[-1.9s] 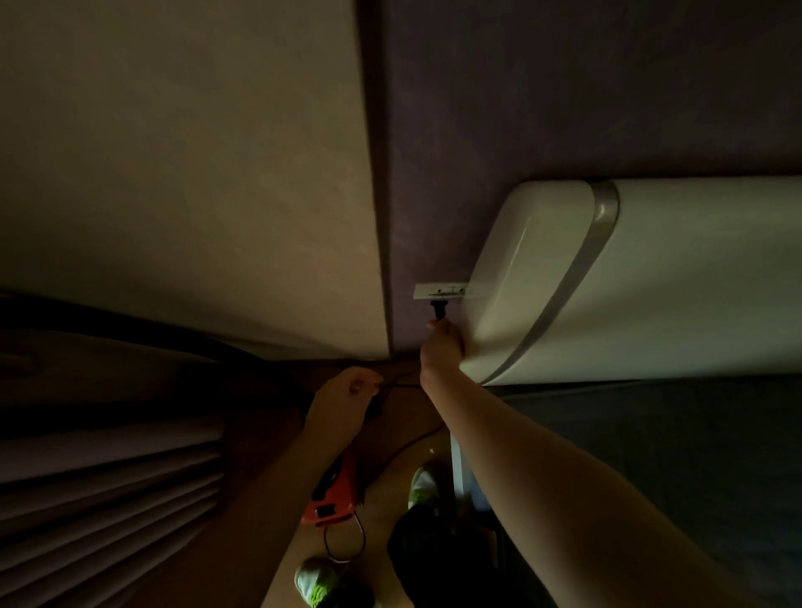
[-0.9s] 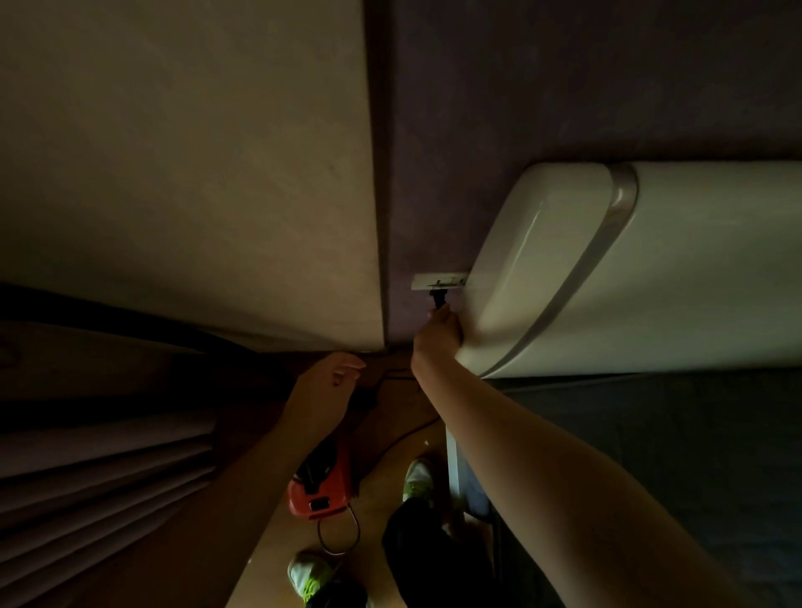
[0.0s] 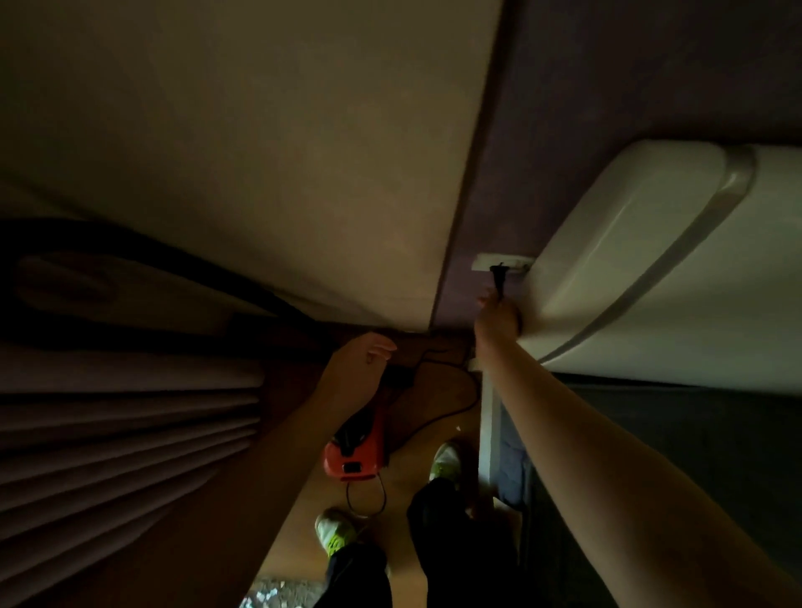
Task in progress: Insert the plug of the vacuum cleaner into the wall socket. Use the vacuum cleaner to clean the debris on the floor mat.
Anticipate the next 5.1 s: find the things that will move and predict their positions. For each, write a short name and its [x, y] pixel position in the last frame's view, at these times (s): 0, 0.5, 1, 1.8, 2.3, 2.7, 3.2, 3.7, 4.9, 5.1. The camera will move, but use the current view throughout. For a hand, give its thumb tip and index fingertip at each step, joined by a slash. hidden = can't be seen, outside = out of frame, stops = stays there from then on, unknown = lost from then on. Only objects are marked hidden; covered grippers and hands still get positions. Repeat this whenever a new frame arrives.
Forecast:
black vacuum wand with floor nozzle: [251, 336] [251, 336] [251, 336] [251, 336] [251, 336] [236, 340] [209, 349] [199, 338] [235, 507] outside
left hand: [377, 355]/[394, 353] [267, 408]/[279, 401] [177, 454]/[190, 440] [186, 348]/[168, 356] unknown
right hand: [480, 305]/[481, 307] [369, 362]/[366, 347] [286, 417]/[282, 399] [316, 360]/[298, 355] [319, 357]/[301, 350] [283, 367]/[261, 361] [344, 337]/[329, 327] [375, 323]/[357, 314] [242, 552]/[263, 514] outside

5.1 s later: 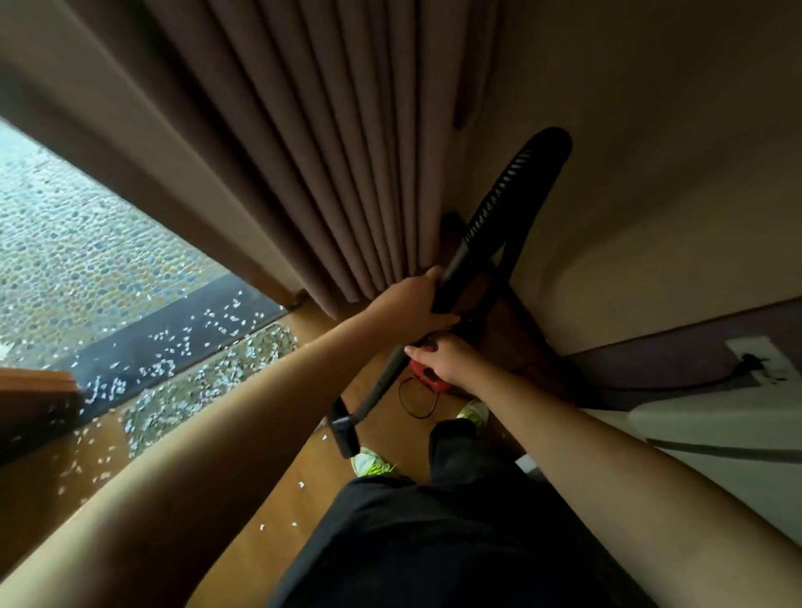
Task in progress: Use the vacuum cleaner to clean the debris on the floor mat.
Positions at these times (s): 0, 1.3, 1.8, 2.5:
black vacuum wand with floor nozzle: [429, 320] [390, 348] [371, 356] [374, 384]
red vacuum cleaner canister: [434, 374] [434, 374] [455, 364] [459, 344]
left hand: [458, 315]/[446, 269] [341, 381]/[361, 386] [325, 378]/[331, 380] [332, 379]/[336, 384]
right hand: [409, 346]/[414, 345] [372, 365]/[363, 355] [421, 358]/[420, 351] [446, 356]/[446, 344]

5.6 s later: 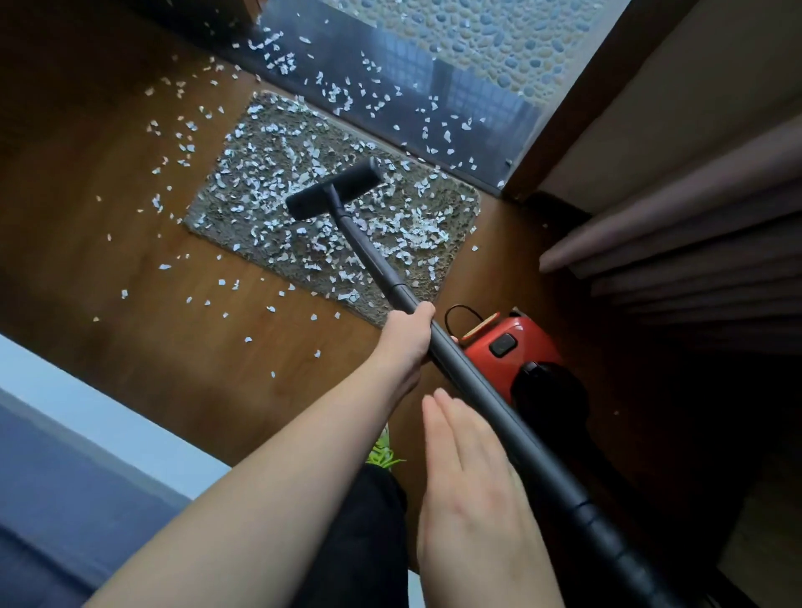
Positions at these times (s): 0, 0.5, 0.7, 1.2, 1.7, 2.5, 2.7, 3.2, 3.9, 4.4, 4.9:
black vacuum wand with floor nozzle: [445, 355] [420, 386] [413, 388] [401, 373] [395, 354] [399, 424] [402, 440] [408, 443] [427, 430] [420, 410] [403, 392]
left hand: [437, 301]/[430, 317] [418, 335]/[404, 351] [409, 348]/[404, 352] [401, 337]/[397, 341] [398, 316]/[394, 317] [398, 374]/[401, 389] [398, 385]/[401, 402] [405, 394]/[400, 394] [425, 391]/[422, 392] [420, 373]/[416, 376] [406, 359]/[400, 360]
right hand: [448, 451]/[436, 405] [430, 446]/[446, 443] [406, 454]/[418, 450] [390, 432]/[403, 436] [395, 414]/[403, 416] [394, 476]/[402, 480] [398, 497]/[405, 502] [411, 511]/[418, 531] [432, 498]/[433, 499] [422, 474]/[425, 470] [402, 451]/[405, 445]

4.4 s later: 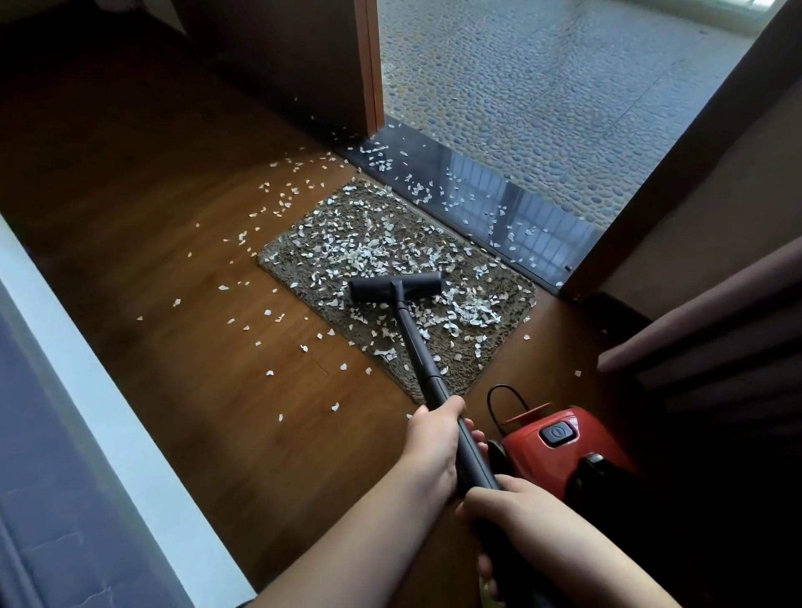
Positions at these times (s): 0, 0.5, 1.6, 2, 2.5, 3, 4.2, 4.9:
black vacuum wand with floor nozzle: [459, 439] [441, 414] [385, 367] [382, 360] [408, 372] [462, 424] outside outside
left hand: [461, 406]/[456, 409] [447, 388]/[440, 388] [394, 346]/[388, 350] [389, 340]/[385, 343] [415, 349]/[409, 353] [462, 392]/[455, 396] outside outside
right hand: [453, 512]/[457, 512] [431, 474]/[434, 472] [374, 420]/[380, 417] [368, 412]/[375, 408] [397, 426]/[403, 425] [456, 496]/[463, 495] outside outside

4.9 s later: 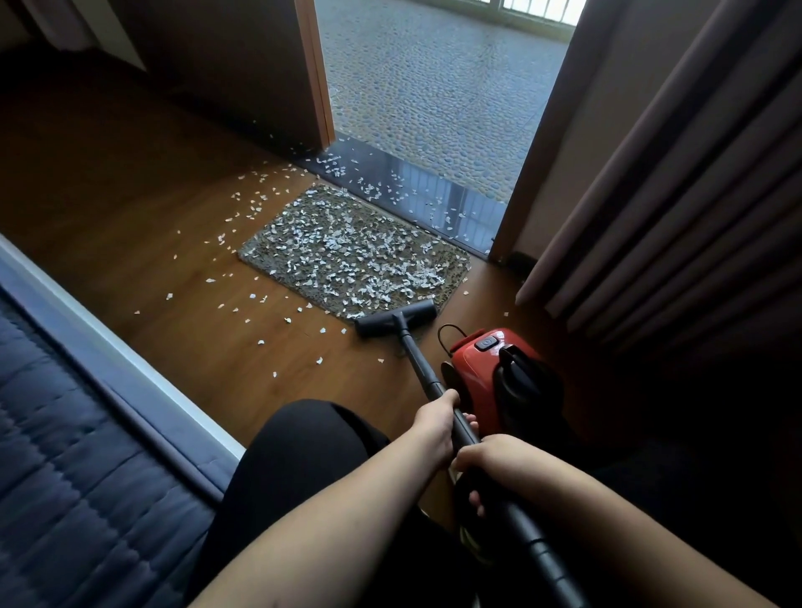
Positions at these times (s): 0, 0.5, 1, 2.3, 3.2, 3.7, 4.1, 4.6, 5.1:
black vacuum wand with floor nozzle: [460, 425] [453, 407] [459, 421] [459, 413] [441, 394] [426, 359] [418, 338] [397, 304] [376, 283]
left hand: [464, 400]/[466, 413] [458, 386]/[457, 394] [462, 394]/[462, 405] [462, 388]/[461, 397] [441, 372]/[443, 382] [428, 341]/[427, 348] [422, 322]/[422, 329] [401, 294]/[399, 299] [380, 272]/[380, 277]
right hand: [452, 466]/[457, 465] [445, 442]/[450, 446] [454, 456]/[462, 458] [454, 450]/[458, 449] [440, 429]/[445, 426] [422, 388]/[426, 384] [413, 360]/[419, 361] [390, 324]/[395, 322] [367, 297]/[371, 295]

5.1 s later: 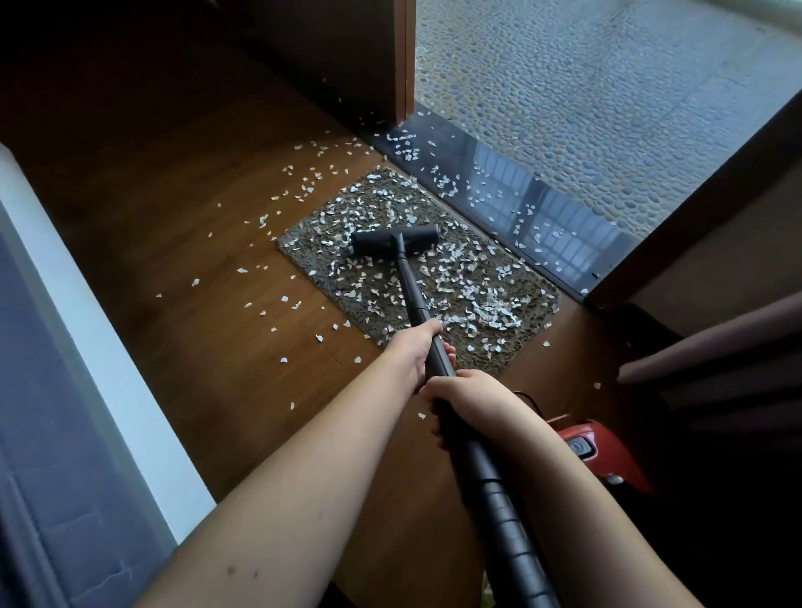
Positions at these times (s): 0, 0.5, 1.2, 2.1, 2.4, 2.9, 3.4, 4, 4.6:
black vacuum wand with floor nozzle: [437, 360] [420, 338] [437, 381] [422, 424] [409, 400] [388, 379] [401, 386] [462, 442] [429, 373]
left hand: [444, 331]/[443, 341] [428, 312]/[428, 323] [443, 351]/[441, 363] [428, 383]/[429, 397] [416, 362]/[416, 374] [392, 343]/[394, 356] [406, 352]/[401, 362] [462, 391]/[444, 394] [431, 342]/[420, 344]
right hand: [421, 396]/[427, 396] [402, 368]/[407, 368] [419, 428]/[425, 430] [409, 480]/[416, 477] [394, 450]/[401, 450] [374, 404]/[376, 418] [386, 411]/[388, 417] [456, 470]/[460, 482] [416, 396]/[420, 405]

